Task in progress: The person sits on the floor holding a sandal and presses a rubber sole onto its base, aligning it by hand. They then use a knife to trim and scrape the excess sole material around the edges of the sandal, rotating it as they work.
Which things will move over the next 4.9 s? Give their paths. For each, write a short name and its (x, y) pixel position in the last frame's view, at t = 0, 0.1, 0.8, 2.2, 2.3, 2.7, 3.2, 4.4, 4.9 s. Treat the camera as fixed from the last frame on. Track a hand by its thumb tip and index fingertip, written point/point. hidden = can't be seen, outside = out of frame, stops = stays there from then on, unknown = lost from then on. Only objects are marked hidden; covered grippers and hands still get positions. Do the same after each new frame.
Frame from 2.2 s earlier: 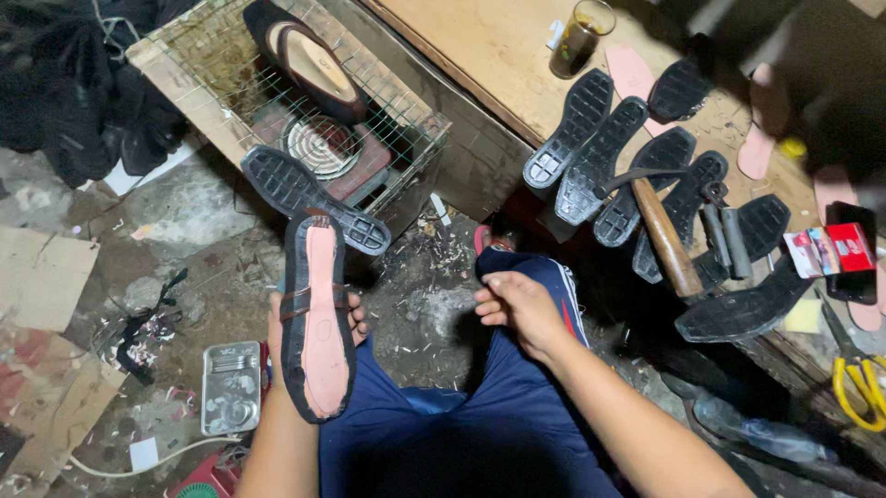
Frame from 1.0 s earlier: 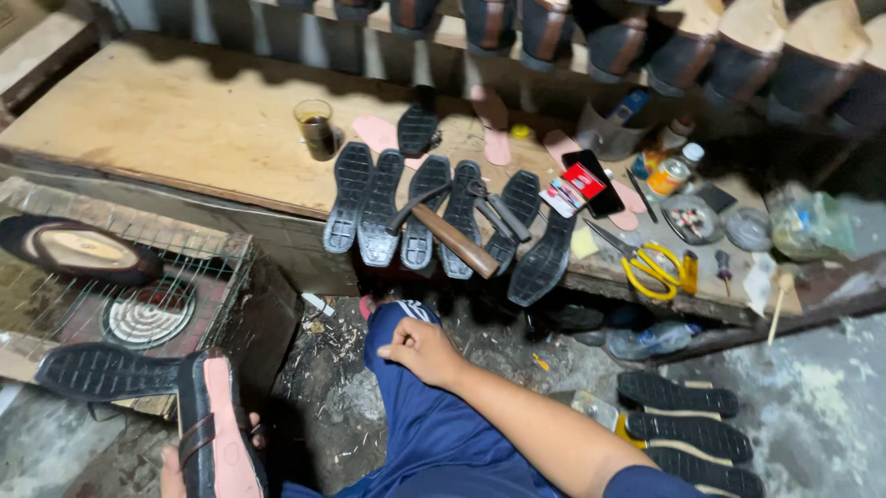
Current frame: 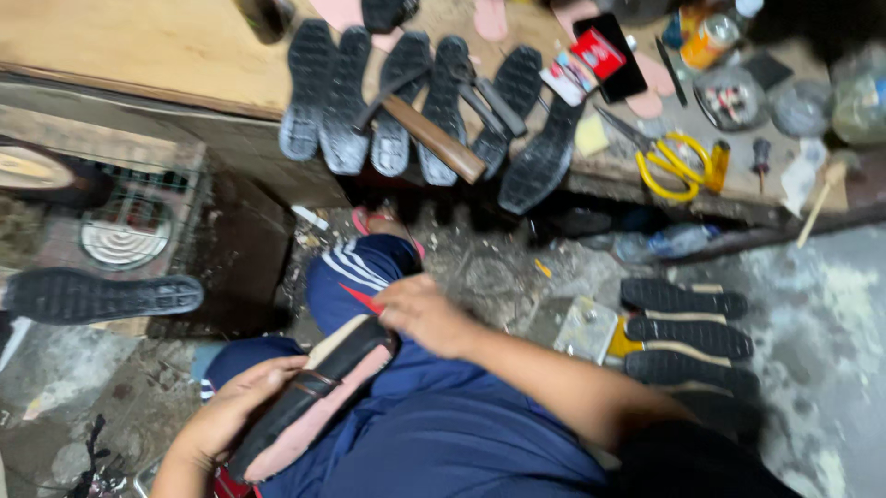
black shoe with brown strap and pink underside: (313, 398) (307, 398) (332, 388) (316, 385) (319, 385) (337, 387) (348, 377) stops
black rubber sole: (688, 336) (688, 336) hidden (689, 335) (689, 335) (692, 336) (404, 246) (163, 383) outside
left hand: (276, 370)/(307, 366) (248, 366)/(289, 366) (269, 356)/(299, 347) (236, 343)/(268, 348) (242, 344)/(275, 347) (270, 355)/(297, 344) (230, 343)/(255, 303) (156, 381)/(171, 317) outside
right hand: (389, 317)/(381, 300) (453, 277)/(449, 270) (611, 303)/(647, 262) (706, 341)/(746, 344) (707, 351)/(741, 348) (724, 345)/(746, 335) (512, 270)/(494, 229) (361, 267)/(349, 234) (388, 295)/(378, 278)

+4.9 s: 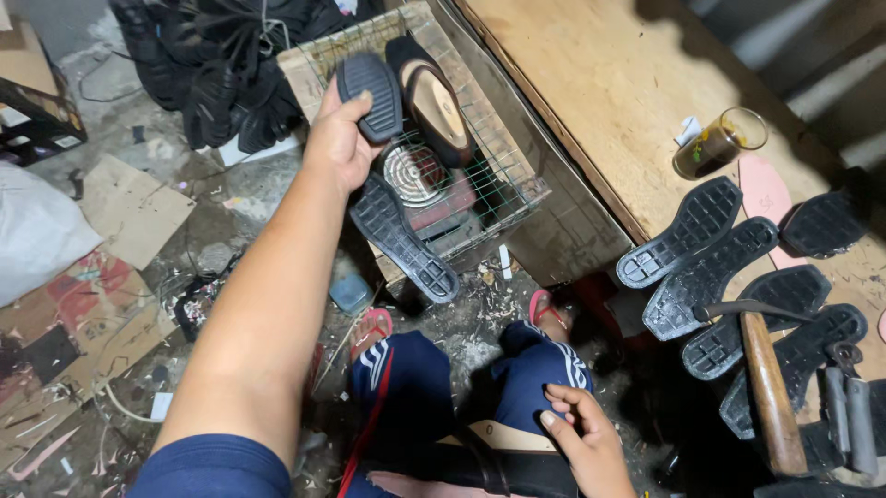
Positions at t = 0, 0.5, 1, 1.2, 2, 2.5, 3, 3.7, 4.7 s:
black shoe with brown strap and pink underside: (471, 468) (471, 468) (471, 468) (471, 468) (463, 449) (468, 436) (393, 416) (400, 397) (402, 396)
black rubber sole: (401, 238) (401, 238) (401, 238) (401, 235) (625, 430) (673, 465) (508, 484) (439, 442) (427, 429)
black rubber sole: (370, 97) (385, 119) (383, 121) (380, 152) stops
left hand: (371, 92)/(357, 57) (400, 149)/(375, 126) (396, 153)/(398, 150) (381, 184)/(331, 171) (414, 491)/(404, 393) (397, 473)/(400, 421) (378, 441)/(372, 369) (382, 480)/(393, 361) (402, 465)/(399, 366)
right hand: (544, 417)/(547, 391) (545, 419)/(550, 397) (545, 415)/(548, 392) (546, 414)/(549, 390) (600, 446)/(593, 405) (679, 483)/(617, 446) outside/(522, 477) (471, 439)/(466, 415) (461, 434)/(457, 409)

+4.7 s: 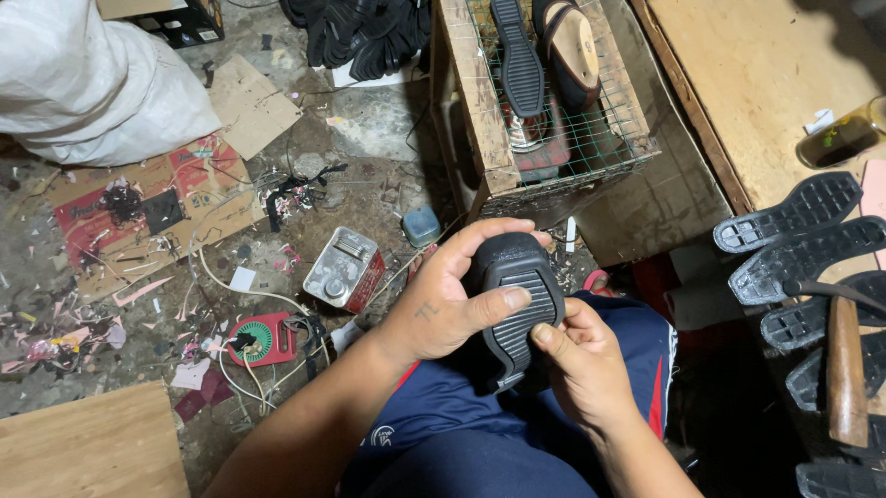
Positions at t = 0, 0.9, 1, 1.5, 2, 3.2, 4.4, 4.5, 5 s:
black shoe with brown strap and pink underside: (501, 277) (488, 298) (480, 288) (453, 263) (443, 270) (529, 332) (528, 373) (525, 364) (517, 356)
black rubber sole: (519, 307) (503, 311) (497, 282) (467, 234) (450, 242) (531, 345) (541, 405) (535, 404) (525, 398)
left hand: (522, 299)/(529, 229) (498, 268)/(498, 226) (474, 218)/(470, 188) (414, 163)/(421, 172) (414, 193)/(411, 189) (471, 313)/(479, 292) (639, 329)/(639, 352) (627, 319)/(631, 342) (601, 311)/(611, 330)
right hand: (541, 327)/(539, 309) (525, 336)/(521, 310) (526, 334)/(521, 304) (513, 321)/(530, 275) (497, 334)/(515, 283) (607, 411)/(629, 349) (624, 431)/(647, 393) (609, 421)/(633, 387) (591, 400)/(609, 374)

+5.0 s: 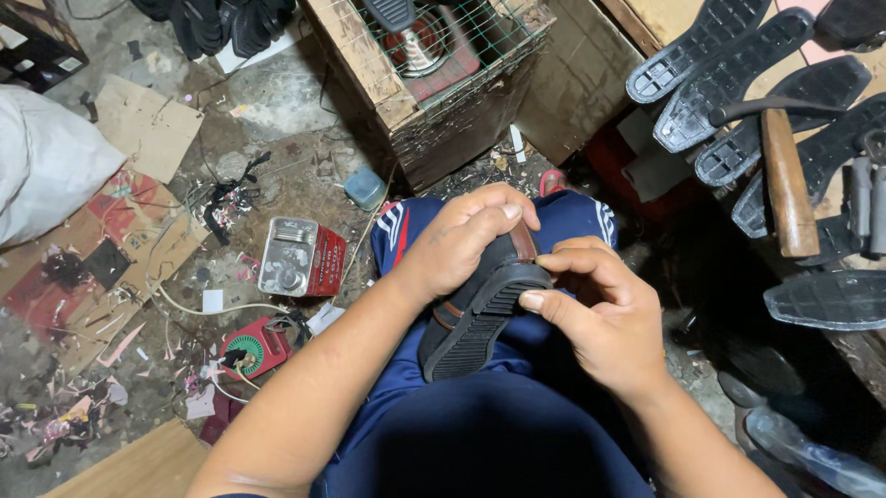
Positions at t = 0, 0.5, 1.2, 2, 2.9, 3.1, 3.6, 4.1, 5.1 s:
black rubber sole: (482, 321) (479, 323) (493, 308) (483, 301) (466, 301) (470, 300) (479, 297) stops
left hand: (513, 210)/(533, 226) (508, 216)/(526, 234) (504, 331)/(498, 241) (482, 321)/(485, 256) (438, 310)/(438, 273) (414, 305)/(415, 274) (409, 302)/(407, 272) (411, 298)/(413, 269) (410, 293)/(415, 265)
right hand: (531, 302)/(541, 270) (524, 307)/(535, 277) (512, 333)/(534, 279) (491, 321)/(507, 289) (451, 319)/(464, 297) (427, 313)/(441, 282) (424, 310)/(436, 276) (491, 306)/(497, 273) (470, 297)/(469, 275)

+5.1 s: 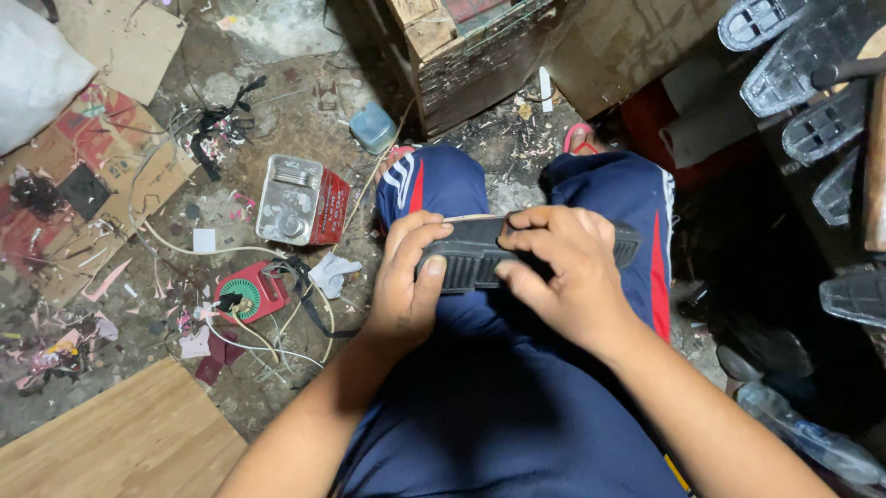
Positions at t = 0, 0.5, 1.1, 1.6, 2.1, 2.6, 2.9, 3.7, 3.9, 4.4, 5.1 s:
black shoe with brown strap and pink underside: (515, 241) (513, 247) (514, 228) (524, 231) (529, 231) (525, 247) (542, 214) (503, 249) (501, 251) (498, 258) (499, 262)
black rubber sole: (515, 268) (517, 271) (513, 259) (528, 264) (537, 268) (515, 278) (527, 180) (499, 271) (497, 273) (493, 278) (492, 284)
left hand: (439, 260)/(444, 227) (470, 278)/(450, 234) (466, 253)/(460, 220) (527, 259)/(503, 208) (531, 259)/(511, 221) (522, 276)/(544, 207) (526, 225)/(521, 166) (516, 264)/(519, 247) (518, 266)/(520, 248) (522, 273)/(532, 235) (513, 279)/(520, 248)
right hand: (505, 269)/(507, 244) (494, 276)/(507, 256) (554, 256)/(566, 211) (564, 246)/(580, 231) (555, 253)/(582, 229) (555, 269)/(591, 222) (551, 312)/(615, 220) (536, 263)/(552, 255) (534, 261)/(551, 256) (543, 282)/(574, 243) (566, 289)/(586, 271)

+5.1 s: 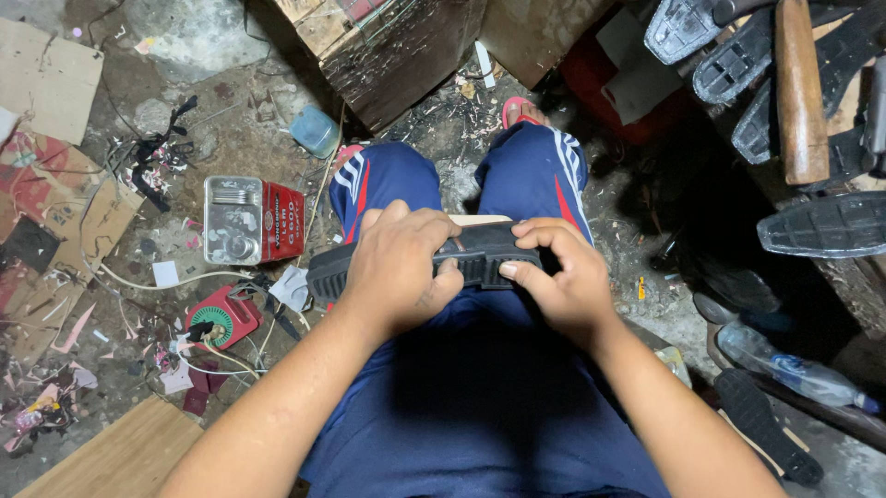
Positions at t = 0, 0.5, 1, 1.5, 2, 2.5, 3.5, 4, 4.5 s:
black shoe with brown strap and pink underside: (436, 253) (435, 257) (438, 243) (427, 251) (427, 253) (407, 249) (413, 246) (473, 271) (487, 267)
black rubber sole: (432, 277) (431, 280) (439, 266) (429, 279) (430, 283) (411, 278) (413, 228) (481, 291) (498, 288)
left hand: (450, 269)/(454, 237) (452, 277)/(456, 243) (410, 265)/(407, 227) (417, 266)/(406, 257) (415, 270)/(402, 257) (391, 277)/(377, 254) (399, 306)/(337, 206) (472, 316)/(483, 217) (500, 306)/(491, 214)
right hand: (509, 269)/(525, 248) (487, 282)/(494, 235) (483, 259)/(493, 225) (443, 262)/(455, 249) (439, 265)/(458, 237) (440, 270)/(443, 243) (440, 216)/(428, 185) (531, 263)/(553, 195) (520, 268)/(523, 245)

